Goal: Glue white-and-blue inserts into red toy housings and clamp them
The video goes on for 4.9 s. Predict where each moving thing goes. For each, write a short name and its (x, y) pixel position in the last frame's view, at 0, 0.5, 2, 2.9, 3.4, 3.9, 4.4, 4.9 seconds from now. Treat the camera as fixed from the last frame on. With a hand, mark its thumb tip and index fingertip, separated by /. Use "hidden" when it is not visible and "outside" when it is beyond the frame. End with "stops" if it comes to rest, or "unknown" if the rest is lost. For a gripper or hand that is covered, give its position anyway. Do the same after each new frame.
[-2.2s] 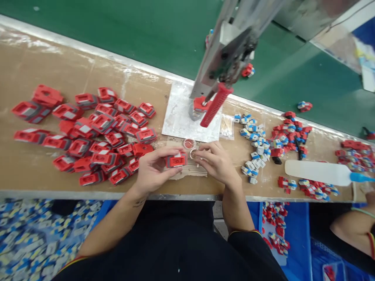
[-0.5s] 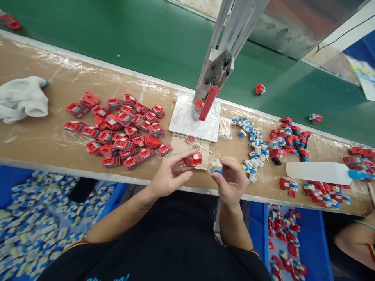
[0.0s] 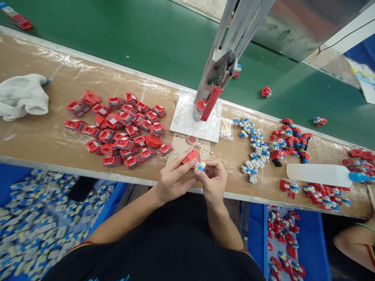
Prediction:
red toy housing: (201, 106) (201, 106) (205, 105) (233, 97) (245, 87) stops
red toy housing: (191, 158) (196, 170) (158, 144) (182, 106) (204, 102) (203, 105) stops
white-and-blue insert: (200, 166) (195, 181) (168, 155) (188, 107) hidden hidden hidden hidden
red clamp lever: (211, 104) (211, 104) (211, 104) (211, 104) (211, 104) (211, 104) (228, 91) (215, 104)
left hand: (197, 174)/(200, 161) (190, 184)/(192, 162) (177, 158)/(172, 140) (189, 115)/(193, 102) (201, 112)/(206, 100) (201, 112)/(207, 102) stops
right hand: (194, 169)/(202, 165) (195, 191)/(193, 158) (200, 113)/(209, 105) (227, 94)/(231, 91) outside (295, 114)/(230, 97) (209, 121)/(201, 124) (188, 125)/(199, 132)

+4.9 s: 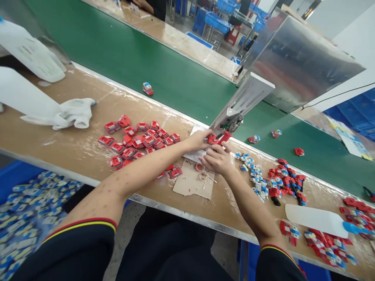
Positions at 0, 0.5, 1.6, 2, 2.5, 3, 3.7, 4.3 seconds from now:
red toy housing: hidden hidden hidden hidden hidden hidden (179, 173) (189, 177)
red clamp lever: (223, 140) (219, 139) (238, 144) (228, 145) (224, 142) stops
left hand: (211, 145)/(216, 139) (206, 145)/(215, 139) (209, 144)/(215, 140) (208, 145)/(214, 140) (201, 147)/(210, 135) (178, 157)/(182, 154) (185, 175)/(183, 165) (191, 181)/(187, 166)
right hand: (201, 155)/(209, 162) (233, 168)/(232, 161) (245, 154)/(233, 145) (223, 157)/(219, 149) (242, 169)/(247, 154) (210, 186)/(208, 181) (205, 175)/(202, 178) (220, 177)/(220, 179)

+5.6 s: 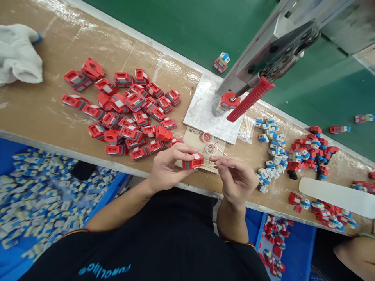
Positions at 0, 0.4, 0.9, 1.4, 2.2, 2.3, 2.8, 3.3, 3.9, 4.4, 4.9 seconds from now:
cotton swab: (209, 165) (210, 163) (222, 151) (220, 150) (202, 162) (202, 161) (204, 160) (204, 159) (204, 158) (204, 162) (204, 163)
right hand: (216, 164)/(218, 164) (216, 164)/(214, 164) (226, 152)/(223, 153) (223, 157)/(221, 159) (209, 162)/(207, 163) (210, 162)/(207, 163) (210, 164)/(208, 163) (209, 163)/(207, 162) (211, 163)/(209, 162) (210, 162)/(206, 162) (210, 165)/(205, 164)

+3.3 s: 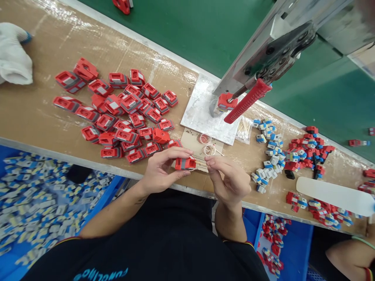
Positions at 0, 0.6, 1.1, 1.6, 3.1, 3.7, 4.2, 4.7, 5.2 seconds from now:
red toy housing: (185, 164) (185, 164) (188, 167) (187, 166) (173, 156) (185, 163) (202, 171) (206, 174) (197, 173)
white-and-blue insert: hidden hidden hidden hidden hidden (259, 174) (231, 180) (244, 181) (209, 179)
cotton swab: (202, 161) (201, 160) (201, 164) (202, 165) (218, 152) stops
left hand: (193, 174)/(192, 159) (192, 174)/(192, 158) (194, 178)/(193, 160) (192, 175)/(191, 160) (176, 163)/(166, 153) (185, 169)/(179, 157) (205, 179)/(200, 165) (208, 181)/(205, 168) (202, 181)/(208, 171)
right hand: (207, 166)/(204, 165) (208, 166)/(206, 165) (207, 165)/(203, 165) (207, 168)/(202, 167) (253, 161)/(257, 150) (257, 171)/(254, 164) (228, 187)/(234, 177) (248, 189)/(243, 177) (209, 184)/(208, 183)

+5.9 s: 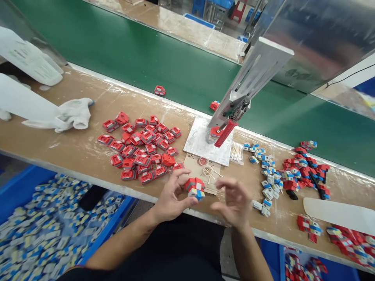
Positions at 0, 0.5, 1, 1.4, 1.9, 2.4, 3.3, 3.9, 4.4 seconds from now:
red toy housing: (216, 131) (216, 131) (216, 131) (231, 140) (252, 123) (305, 144) stops
white-and-blue insert: hidden hidden hidden hidden (258, 119) (312, 143) stops
red toy housing: (195, 185) (144, 171) (140, 173) (146, 169) (136, 173) (147, 178) (150, 177) (210, 127) (218, 131)
white-and-blue insert: (197, 194) (142, 178) (151, 177) (157, 173) (147, 176) (158, 181) (160, 179) hidden hidden
red clamp lever: (225, 133) (226, 135) (303, 35) (303, 35) (303, 35) (303, 35) (303, 35) (303, 35) (302, 52)
left hand: (198, 198)/(190, 174) (139, 178)/(143, 166) (156, 177)/(150, 166) (149, 172)/(149, 158) (142, 180)/(139, 167) (154, 179)/(154, 171) (155, 179)/(155, 171) (212, 134)/(216, 124) (216, 137)/(219, 132)
right hand: (217, 200)/(228, 181) (230, 163)/(224, 158) (260, 117)/(251, 114) (223, 140)/(228, 135) (250, 119)/(254, 120) (207, 142)/(215, 130) (208, 142)/(213, 129) (289, 114)/(287, 108) (267, 77)/(299, 26)

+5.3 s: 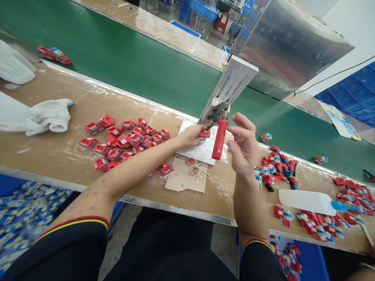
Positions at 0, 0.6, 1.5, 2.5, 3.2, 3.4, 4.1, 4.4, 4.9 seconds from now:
red toy housing: hidden hidden (201, 198) (169, 176) (174, 183) (174, 178) (182, 181) stops
cotton swab: (204, 172) (204, 172) (204, 172) (199, 176) (199, 171) (199, 171) (194, 180) stops
red clamp lever: (220, 140) (208, 132) stops
left hand: (203, 138)/(208, 132) (200, 138)/(205, 134) (194, 208)/(201, 186) (168, 179)/(171, 168) (185, 192)/(183, 176) (183, 183)/(178, 169) (185, 190)/(185, 177) stops
right hand: (228, 139)/(222, 132) (199, 145)/(208, 153) (201, 203)/(201, 193) (196, 177)/(194, 177) (197, 169)/(195, 172) (195, 169)/(193, 171) (195, 178)/(198, 180) stops

